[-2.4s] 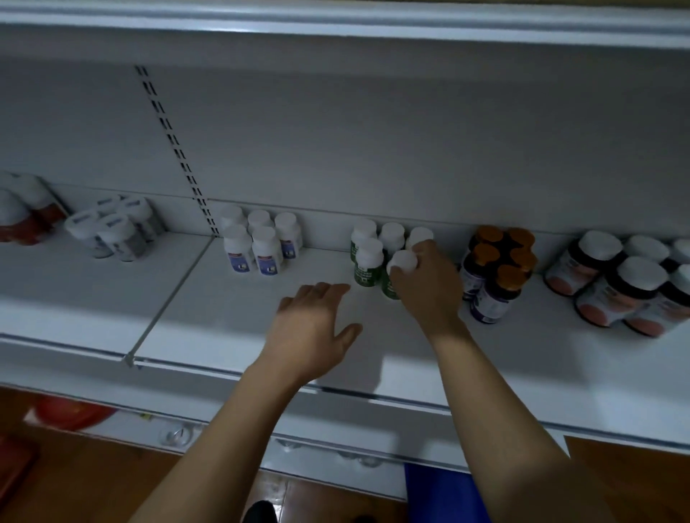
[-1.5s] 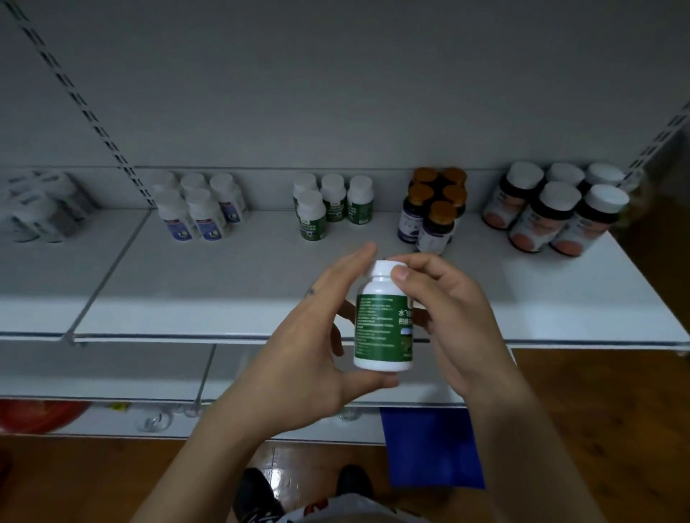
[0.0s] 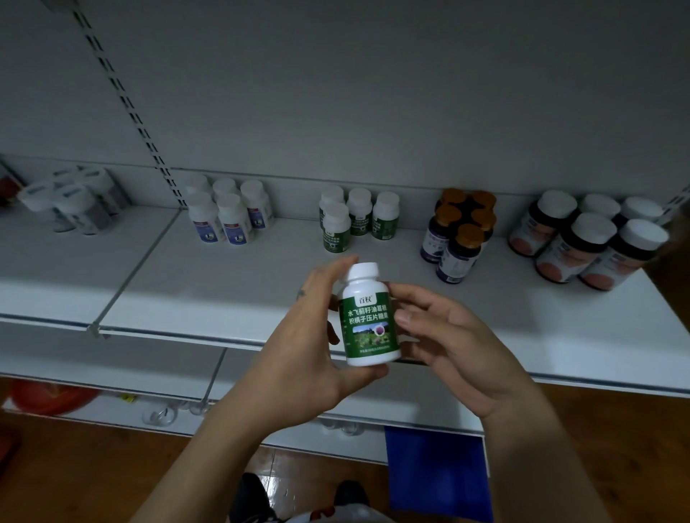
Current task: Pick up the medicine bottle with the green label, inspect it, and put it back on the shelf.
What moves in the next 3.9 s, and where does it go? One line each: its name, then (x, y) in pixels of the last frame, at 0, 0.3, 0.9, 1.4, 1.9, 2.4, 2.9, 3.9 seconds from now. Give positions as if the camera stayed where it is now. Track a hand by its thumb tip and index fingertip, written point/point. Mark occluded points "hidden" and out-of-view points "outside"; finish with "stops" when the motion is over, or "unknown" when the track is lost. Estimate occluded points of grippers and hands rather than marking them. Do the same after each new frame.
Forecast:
white bottle with green label: (368, 315) (369, 311) (379, 312) (381, 325) (376, 315) (374, 316) stops
left hand: (392, 373)/(363, 257) (397, 375)/(365, 258) (407, 380)/(372, 261) (418, 377)/(379, 255) (411, 364)/(374, 262) (401, 366)/(371, 264) (397, 368)/(361, 266) (385, 356)/(358, 257)
right hand: (394, 319)/(370, 292) (392, 321)/(369, 295) (399, 319)/(365, 296) (379, 339)/(360, 316) (392, 312)/(352, 308) (385, 300)/(356, 303) (368, 333)/(351, 311) (389, 320)/(372, 294)

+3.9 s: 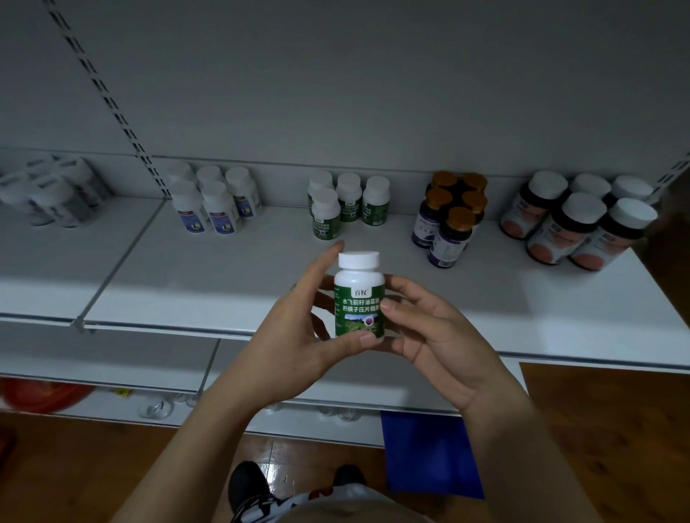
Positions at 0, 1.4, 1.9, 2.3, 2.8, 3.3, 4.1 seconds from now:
white bottle with green label: (359, 299) (355, 271) (358, 216) (351, 221) (353, 216) stops
white bottle with green label: (326, 215) (326, 215) (326, 215) (326, 215) (322, 216) (313, 251) (400, 288)
left hand: (376, 340)/(347, 241) (351, 305)/(337, 243) (311, 266)/(297, 227) (298, 257)/(288, 222) (285, 262)/(278, 230) (296, 288)/(286, 207) (430, 360)/(410, 212)
right hand: (379, 305)/(362, 279) (347, 244)/(363, 233) (355, 198)/(371, 185) (349, 196)/(361, 191) (314, 198)/(334, 183) (317, 228)/(330, 219) (413, 293)/(386, 257)

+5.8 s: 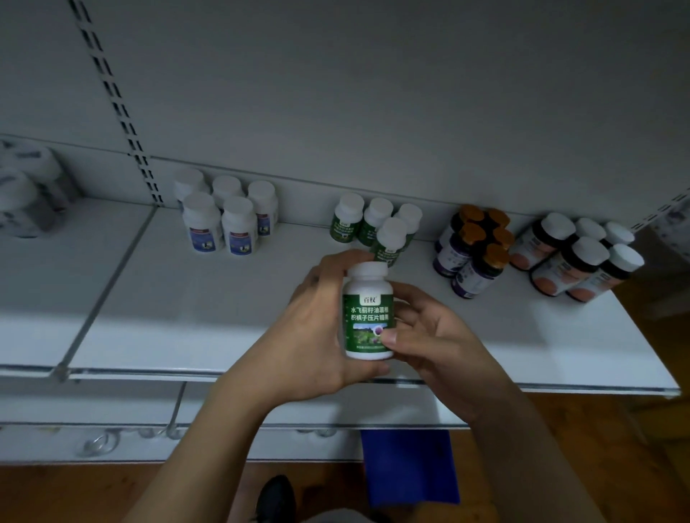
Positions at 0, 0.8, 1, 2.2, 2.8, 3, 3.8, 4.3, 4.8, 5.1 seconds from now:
white bottle with green label: (369, 312) (340, 321) (339, 323) (346, 319) (348, 312) (346, 314) (349, 316) (344, 311) (356, 244) (356, 241)
left hand: (394, 368)/(377, 260) (358, 382)/(337, 268) (354, 383)/(334, 271) (352, 349)/(335, 261) (351, 345)/(344, 280) (359, 359)/(349, 288) (347, 347)/(341, 290) (341, 337)/(340, 290) (330, 291)/(313, 234) (330, 282)/(316, 229)
right hand: (380, 336)/(367, 290) (355, 340)/(334, 300) (354, 345)/(331, 301) (364, 324)/(349, 302) (370, 320)/(346, 301) (364, 328)/(348, 303) (367, 337)/(364, 308) (342, 306)/(357, 277) (352, 233)/(366, 216) (354, 227)/(369, 218)

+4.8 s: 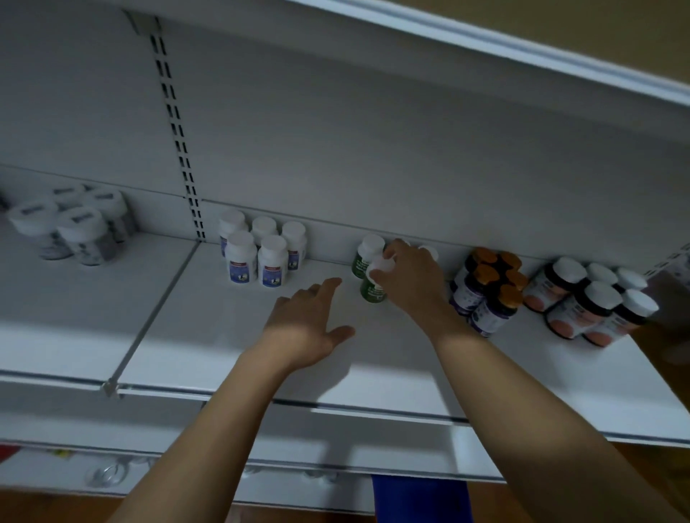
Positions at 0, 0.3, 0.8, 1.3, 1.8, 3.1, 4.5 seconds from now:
white bottle with green label: (427, 256) (427, 256) (427, 256) (436, 268) (545, 322) outside (534, 371)
left hand: (354, 322)/(340, 270) (354, 314)/(343, 265) (373, 313)/(364, 271) (405, 321)/(389, 283) (508, 357)/(483, 290) outside (534, 434)/(524, 311)
right hand: (373, 270)/(387, 255) (375, 265)/(389, 257) (442, 260)/(436, 236) (438, 262)/(432, 249) (524, 303)/(528, 282) outside/(657, 413) (511, 372)/(458, 336)

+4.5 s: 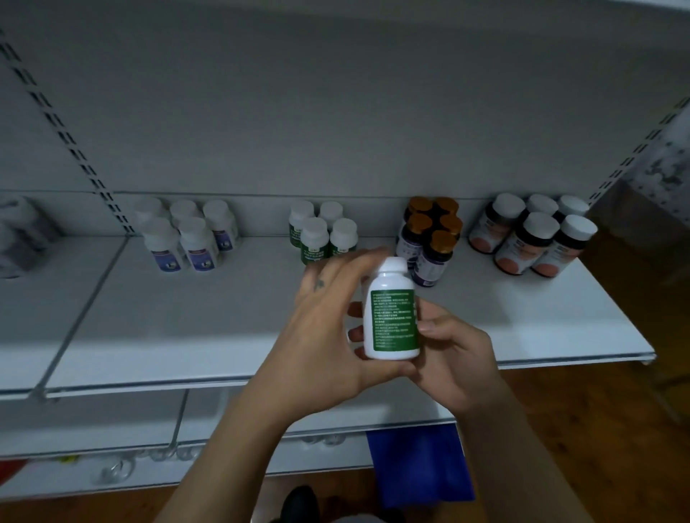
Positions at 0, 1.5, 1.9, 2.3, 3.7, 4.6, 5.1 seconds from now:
white bottle with green label: (392, 311) (308, 308) (322, 315) (331, 307) (320, 299) (354, 219) (352, 222)
left hand: (419, 372)/(397, 252) (333, 359)/(310, 255) (344, 365)/(328, 262) (345, 346)/(328, 252) (333, 333)/(323, 270) (311, 278)/(294, 244) (304, 277)/(285, 245)
right hand: (398, 315)/(354, 289) (326, 322)/(306, 285) (337, 334)/(321, 291) (329, 332)/(341, 286) (324, 280)/(335, 269) (359, 216)/(365, 213) (354, 207)/(358, 215)

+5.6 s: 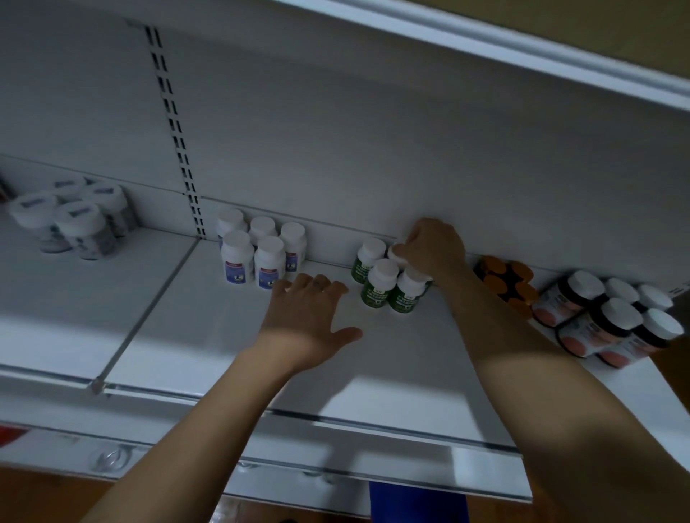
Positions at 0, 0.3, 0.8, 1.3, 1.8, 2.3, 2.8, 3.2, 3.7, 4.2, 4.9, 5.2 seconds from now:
white bottle with green label: (398, 258) (435, 242) (514, 401) (476, 410) (440, 402) (420, 388) (418, 393) (418, 400) (438, 414) (430, 417) (426, 397) (412, 382)
left hand: (365, 321)/(349, 277) (395, 321)/(379, 272) (531, 484)/(528, 343) (494, 479)/(485, 361) (453, 460)/(461, 343) (441, 448)/(440, 322) (435, 453)/(433, 334) (433, 457)/(421, 337) (446, 465)/(438, 349) (447, 485)/(422, 347) (432, 437)/(420, 329) (392, 407)/(395, 317)
right hand: (394, 247)/(412, 246) (446, 214)/(462, 215) (511, 343)/(504, 354) (481, 407)/(452, 366) (442, 427)/(431, 359) (425, 412)/(415, 348) (429, 415)/(412, 356) (420, 415)/(417, 364) (429, 436)/(430, 376) (439, 425)/(407, 382) (410, 419)/(415, 365) (426, 400)/(421, 356)

